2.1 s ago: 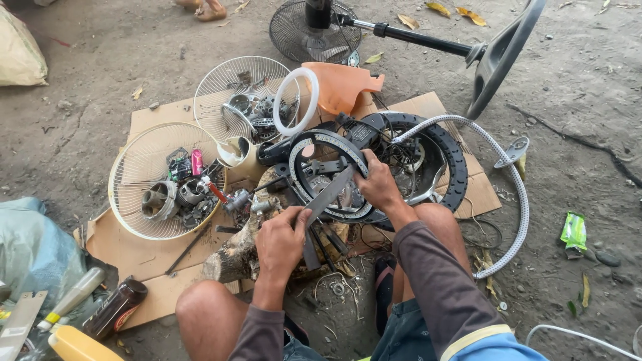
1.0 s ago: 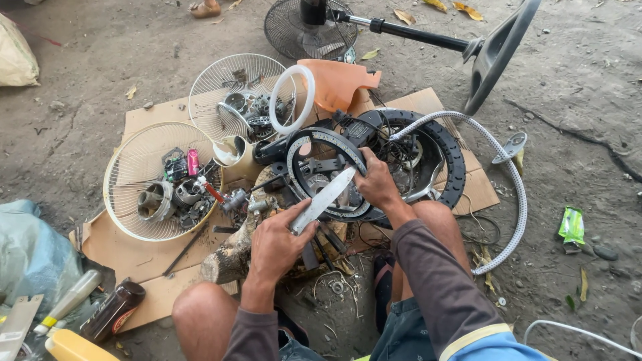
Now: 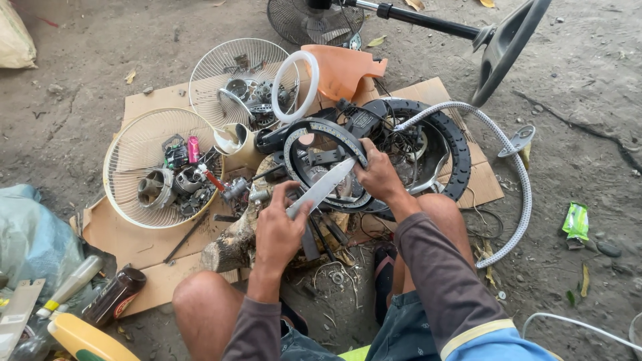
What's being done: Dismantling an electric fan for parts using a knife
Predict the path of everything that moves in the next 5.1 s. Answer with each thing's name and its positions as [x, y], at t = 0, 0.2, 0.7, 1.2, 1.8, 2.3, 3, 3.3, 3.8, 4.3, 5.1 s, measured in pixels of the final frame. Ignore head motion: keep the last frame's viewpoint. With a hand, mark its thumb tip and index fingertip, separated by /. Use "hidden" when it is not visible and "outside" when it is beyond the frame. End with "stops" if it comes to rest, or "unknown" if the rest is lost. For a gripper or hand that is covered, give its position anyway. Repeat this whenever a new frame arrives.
steel knife: [320, 190] [322, 188] [328, 177] [328, 167] [330, 163] [330, 171] [323, 168] [326, 169] [326, 169] [325, 168] [321, 161]
black LED ring light: [329, 164] [332, 162] [338, 157] [339, 159] [342, 158] [351, 171] [346, 170] stops
left hand: [309, 201]/[296, 182] [312, 210]/[302, 192] [315, 184]/[314, 173] [311, 176]/[309, 176] [314, 178]/[310, 180] [321, 190]/[313, 172] [314, 184]/[307, 174] [311, 180]/[312, 177] [318, 190]/[314, 170] [315, 186]/[313, 169] [311, 175]/[309, 170]
right hand: [349, 166]/[350, 145] [350, 164]/[351, 142] [356, 153]/[358, 140] [355, 152]/[361, 138] [371, 149]/[367, 130] [384, 137]/[369, 130] [376, 138]/[368, 135] [372, 138]/[365, 132] [358, 145]/[364, 131] [355, 144]/[361, 129] [375, 133]/[358, 127]

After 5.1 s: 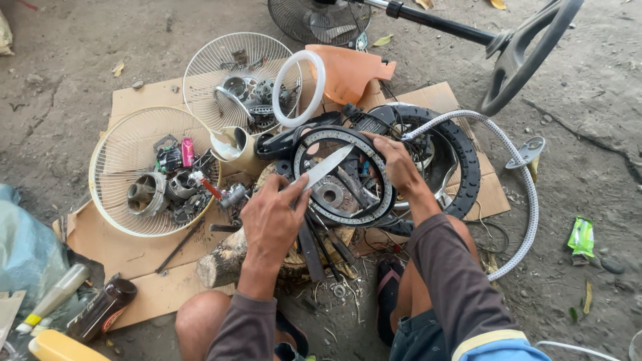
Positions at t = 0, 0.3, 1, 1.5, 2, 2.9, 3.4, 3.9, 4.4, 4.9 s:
steel knife: [319, 171] [318, 166] [318, 173] [313, 176] [308, 172] [315, 169] [324, 170] stops
left hand: [308, 187]/[305, 180] [306, 174]/[301, 161] [302, 198]/[299, 178] [311, 191]/[287, 163] [292, 175]/[280, 162] [293, 183]/[288, 191] [310, 191]/[308, 193] [319, 195]/[320, 189] [315, 190]/[308, 168] [318, 189]/[308, 167]
right hand: [376, 139]/[358, 132] [372, 142]/[360, 132] [365, 157]/[361, 134] [366, 156]/[360, 133] [366, 158]/[360, 135] [365, 157]/[358, 137] [376, 135]/[364, 134] [389, 132]/[368, 138] [396, 125]/[376, 146] [377, 141]/[372, 143]

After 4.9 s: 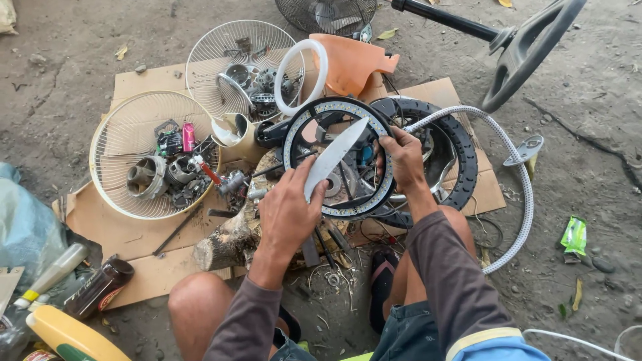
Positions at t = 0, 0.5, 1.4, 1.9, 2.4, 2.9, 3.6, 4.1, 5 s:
steel knife: [332, 156] [303, 144] [259, 117] [300, 127] [328, 150] [346, 164] [343, 165] [345, 160] [339, 162]
black LED ring light: [339, 158] [342, 155] [327, 156] [326, 154] [354, 152] [355, 153] [352, 153] stops
left hand: [322, 178]/[313, 156] [295, 169]/[283, 147] [268, 159]/[264, 159] [298, 162]/[275, 141] [311, 180]/[309, 152] [337, 192]/[338, 165] [333, 189]/[337, 167] [331, 184]/[335, 164] [322, 173]/[320, 174]
right hand: [382, 134]/[377, 135] [389, 134]/[382, 133] [384, 141]/[375, 134] [371, 143]/[365, 148] [375, 138]/[381, 130] [378, 136]/[384, 133] [377, 141]/[380, 129] [375, 140]/[380, 128] [366, 142]/[377, 131]

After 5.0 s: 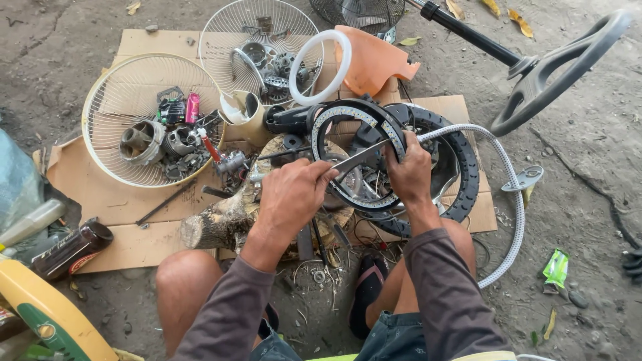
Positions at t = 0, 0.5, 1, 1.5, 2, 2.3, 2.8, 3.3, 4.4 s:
left hand: [335, 170]/[330, 171] [333, 177]/[327, 171] [322, 173]/[334, 161] [334, 193]/[347, 170] [331, 193]/[346, 170] [332, 191]/[347, 169] [332, 191]/[347, 168] [332, 173]/[338, 150] [337, 176]/[328, 160]
right hand: [378, 146]/[390, 137] [384, 141]/[392, 135] [392, 144]/[392, 135] stops

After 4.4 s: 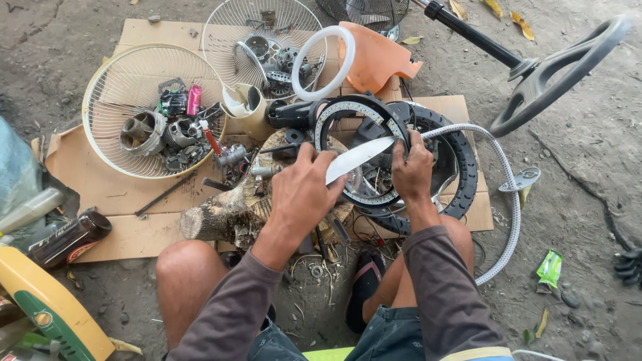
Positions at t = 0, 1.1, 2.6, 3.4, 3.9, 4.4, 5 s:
left hand: [340, 173]/[331, 157] [336, 185]/[341, 149] [336, 174]/[331, 165] [336, 166]/[331, 170] [339, 179]/[332, 164] [326, 160]/[331, 152] [342, 164]/[347, 151]
right hand: [398, 142]/[397, 133] [395, 143]/[396, 130] [397, 141]/[397, 132] [396, 141]/[397, 131] [395, 141]/[397, 132] [424, 129]/[399, 150] [435, 131]/[408, 144]

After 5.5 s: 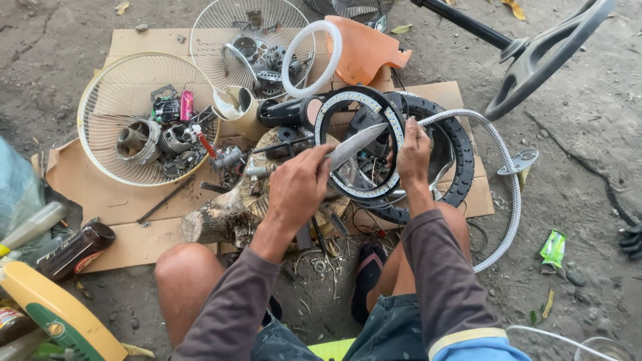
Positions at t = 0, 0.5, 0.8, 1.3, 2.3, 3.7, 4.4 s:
steel knife: [350, 147] [315, 126] [268, 125] [270, 130] [319, 113] [305, 136] [322, 117]
black LED ring light: [360, 143] [359, 138] [358, 140] [343, 122] [324, 140] [333, 122] [338, 119]
left hand: [328, 159]/[334, 146] [320, 158]/[300, 155] [285, 155]/[287, 153] [300, 147]/[302, 155] [336, 158]/[324, 153] [342, 166]/[336, 166] [332, 158]/[327, 162]
right hand: [414, 119]/[395, 135] [432, 118]/[407, 133] [437, 119]/[407, 124] [439, 126]/[396, 125] [393, 138]/[368, 161] [407, 138]/[382, 161] [406, 132]/[383, 152]

